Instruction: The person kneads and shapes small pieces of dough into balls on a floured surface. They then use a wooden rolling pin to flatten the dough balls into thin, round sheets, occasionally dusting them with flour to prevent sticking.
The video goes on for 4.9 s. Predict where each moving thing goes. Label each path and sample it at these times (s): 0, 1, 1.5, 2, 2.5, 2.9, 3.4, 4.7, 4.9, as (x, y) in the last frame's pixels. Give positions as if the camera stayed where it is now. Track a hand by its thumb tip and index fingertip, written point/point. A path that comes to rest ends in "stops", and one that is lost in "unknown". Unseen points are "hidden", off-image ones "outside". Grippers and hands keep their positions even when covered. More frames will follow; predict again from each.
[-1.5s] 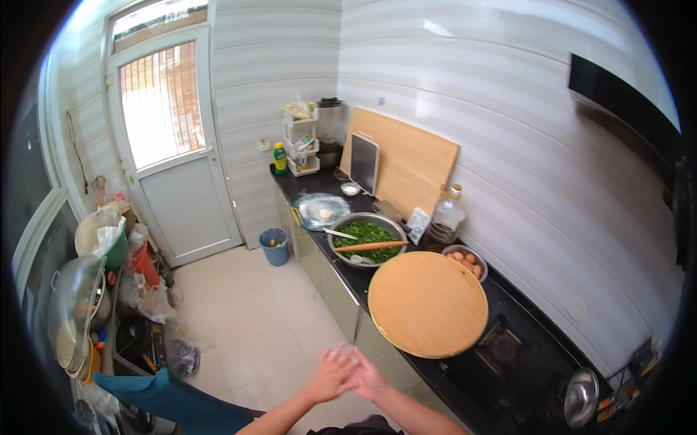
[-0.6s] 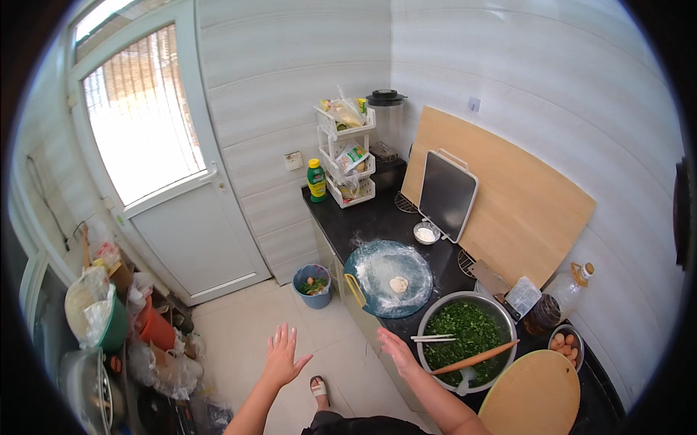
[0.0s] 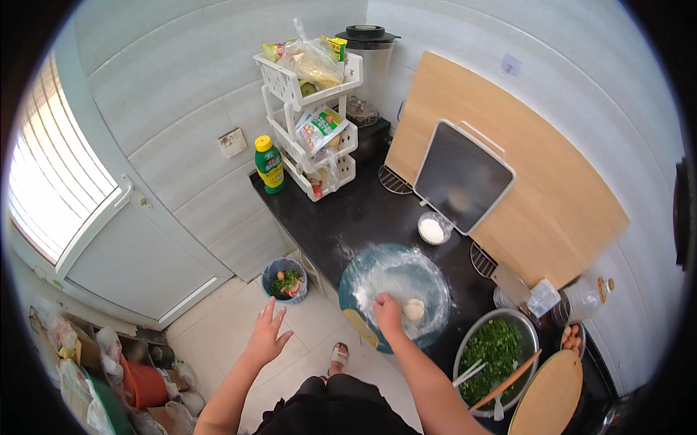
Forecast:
small piece of dough: (414, 307) (414, 307) (414, 307) (412, 309) (378, 285) (377, 281) (383, 281) stops
small piece of dough: (414, 314) (414, 314) (414, 314) (410, 314) (402, 304) (399, 298) (388, 291) stops
left hand: (293, 335)/(285, 311) (308, 253)/(314, 237) (325, 256)/(334, 245) (353, 280)/(361, 275) (372, 295)/(384, 281) (373, 287)/(381, 276) (379, 286)/(382, 276) (367, 286)/(375, 272) (369, 286)/(377, 272)
right hand: (372, 303)/(378, 300) (364, 306)/(379, 294) (333, 309)/(344, 295) (399, 315)/(419, 311) (404, 307)/(415, 297) (401, 304)/(409, 293) (396, 302)/(399, 299) (419, 258)/(418, 255) (416, 272)/(412, 265)

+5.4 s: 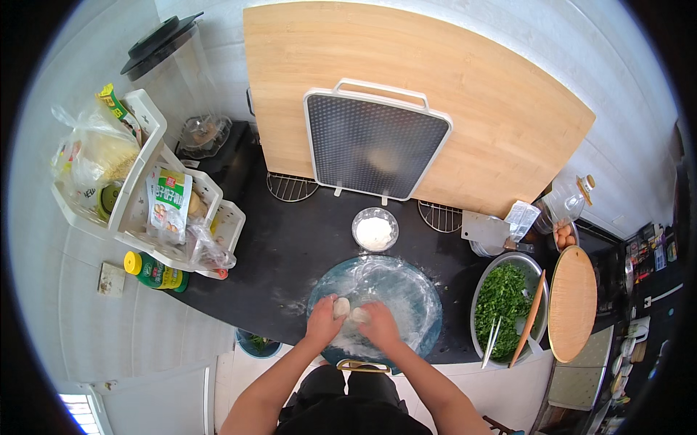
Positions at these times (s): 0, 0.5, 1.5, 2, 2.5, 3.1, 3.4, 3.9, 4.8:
small piece of dough: (341, 308) (350, 309) (372, 320) (374, 325) (360, 316) (344, 304) (347, 301) (347, 303) (347, 308)
small piece of dough: (358, 315) (380, 312) (378, 311) (387, 316) (395, 326) (406, 341) (417, 316) (420, 326) (524, 351)
left hand: (344, 315)/(338, 301) (353, 314)/(350, 304) (371, 317)/(377, 314) (379, 329)/(382, 336) (384, 334)/(378, 345) (338, 295)/(339, 303) (343, 289)/(354, 293) (365, 318)/(366, 295) (536, 332)/(535, 334)
right hand: (361, 323)/(365, 307) (388, 309)/(378, 300) (377, 317)/(372, 303) (379, 308)/(373, 303) (401, 296)/(388, 299) (431, 293)/(424, 306) (438, 298)/(424, 296) (430, 309)/(422, 313) (545, 364)/(554, 351)

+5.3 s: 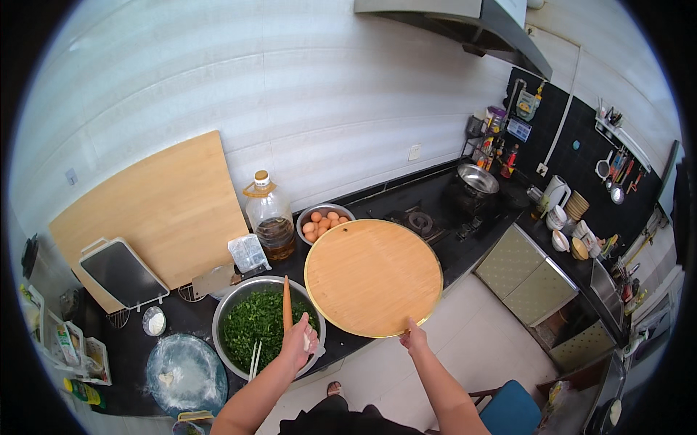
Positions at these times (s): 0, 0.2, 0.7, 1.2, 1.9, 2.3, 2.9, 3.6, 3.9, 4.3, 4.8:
round wooden board with gold rim: (374, 277) (374, 272) (386, 246) (409, 242) (406, 239) (415, 241) (390, 269) (373, 272) stops
small piece of dough: (307, 341) (307, 333) (357, 304) (362, 300) (368, 296) (351, 312) (323, 338) (275, 358) (257, 389) (192, 411) (160, 410)
left hand: (304, 313)/(305, 333) (311, 305)/(309, 323) (364, 304)/(365, 297) (388, 306)/(388, 304) (373, 286)/(370, 285) (399, 289)/(393, 280) (331, 337)/(322, 336) (273, 350)/(273, 349) (249, 377)/(255, 372) (183, 409)/(183, 397) (154, 410)/(152, 401)
right hand: (407, 320)/(404, 324) (417, 298)/(411, 298) (440, 250)/(433, 254) (465, 245)/(456, 249) (465, 242)/(456, 247) (471, 250)/(460, 254) (440, 297)/(428, 293) (395, 330)/(393, 346) (259, 361)/(248, 351) (204, 363)/(202, 366) (179, 379)/(170, 375)

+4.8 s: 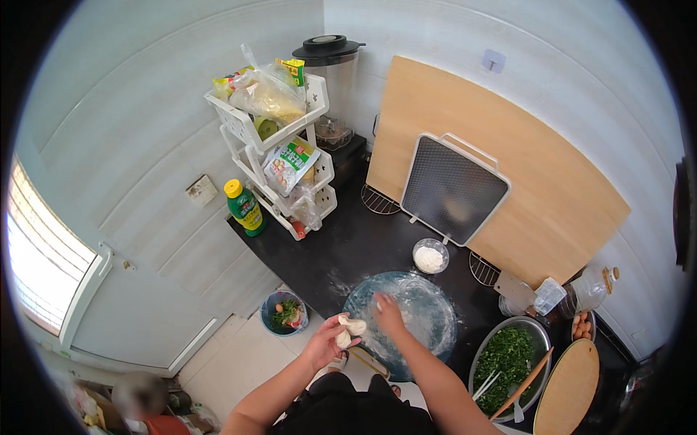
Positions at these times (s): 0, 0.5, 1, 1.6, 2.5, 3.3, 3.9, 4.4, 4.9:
small piece of dough: (379, 306) (419, 333) (431, 343) (416, 330) (422, 332) stops
small piece of dough: (348, 331) (363, 319) (374, 322) (381, 312) (364, 308) (386, 333) (383, 319) (379, 319) (375, 323)
left hand: (343, 325)/(349, 314) (369, 310)/(370, 307) (383, 303)/(381, 311) (380, 315)/(380, 302) (370, 307)/(370, 305) (383, 337)/(390, 331) (378, 324)/(377, 318) stops
right hand: (381, 307)/(378, 296) (422, 324)/(422, 316) (430, 331)/(425, 339) (411, 335)/(420, 325) (422, 281)/(421, 278) (397, 316)/(395, 316) (396, 305)/(400, 303) (389, 308)/(391, 309) (382, 315)/(385, 310)

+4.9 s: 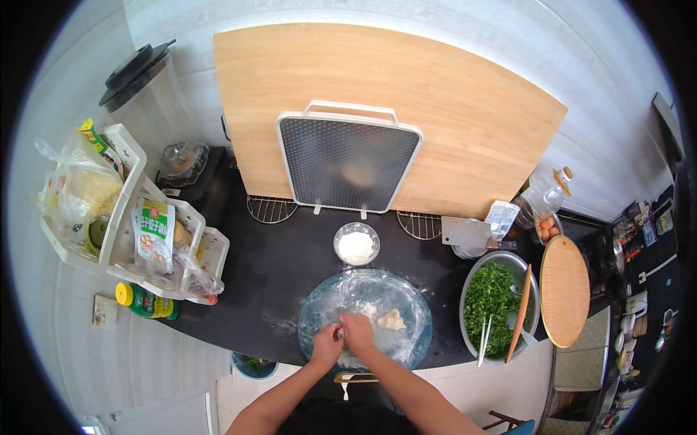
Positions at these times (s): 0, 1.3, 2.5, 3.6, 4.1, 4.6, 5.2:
small piece of dough: (391, 320) (391, 320) (391, 320) (391, 320) (350, 327) (377, 322) (378, 324)
small piece of dough: (340, 333) (340, 318) (350, 329) (349, 325) (335, 320) (327, 320) (327, 320)
left hand: (342, 332)/(341, 325) (340, 325)/(340, 319) (324, 326)/(323, 322) (336, 328)/(332, 319) (339, 331)/(334, 314) (366, 327)/(362, 312) (399, 316)/(392, 292)
right hand: (342, 322)/(341, 315) (346, 304)/(348, 300) (346, 328)/(346, 320) (348, 322)/(348, 300) (350, 336)/(346, 325) (371, 329)/(375, 316) (401, 341)/(402, 323)

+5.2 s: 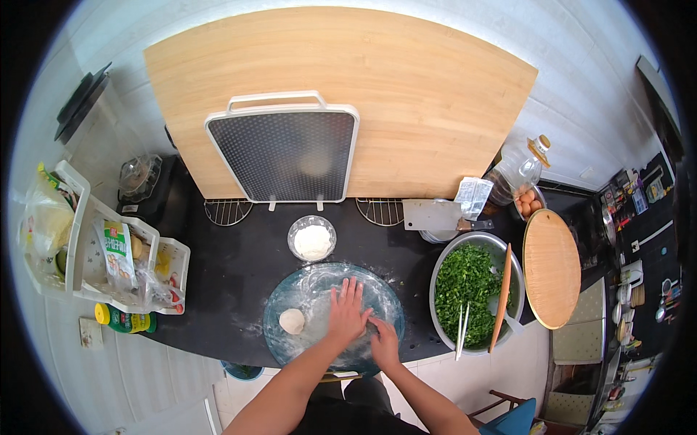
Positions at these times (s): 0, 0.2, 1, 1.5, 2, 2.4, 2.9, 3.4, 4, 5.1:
small piece of dough: (346, 320) (346, 321) (336, 327) (348, 328) (337, 318) (332, 318) (332, 320) (330, 324) (325, 339) (337, 330)
left hand: (370, 310)/(359, 285) (338, 285)/(322, 268) (333, 332)/(333, 323) (344, 330)/(346, 321) (338, 327)/(337, 318) (336, 323)/(334, 318) (333, 323)/(332, 318) (330, 323)/(325, 315) (326, 339)/(322, 329) (341, 332)/(339, 326)
right hand: (374, 336)/(373, 316) (354, 324)/(359, 306) (337, 321)/(342, 320) (356, 304)/(355, 313) (343, 300)/(342, 298) (333, 302)/(332, 297) (331, 312)/(332, 307) (341, 297)/(341, 292) (319, 252)/(315, 248) (338, 311)/(337, 307)

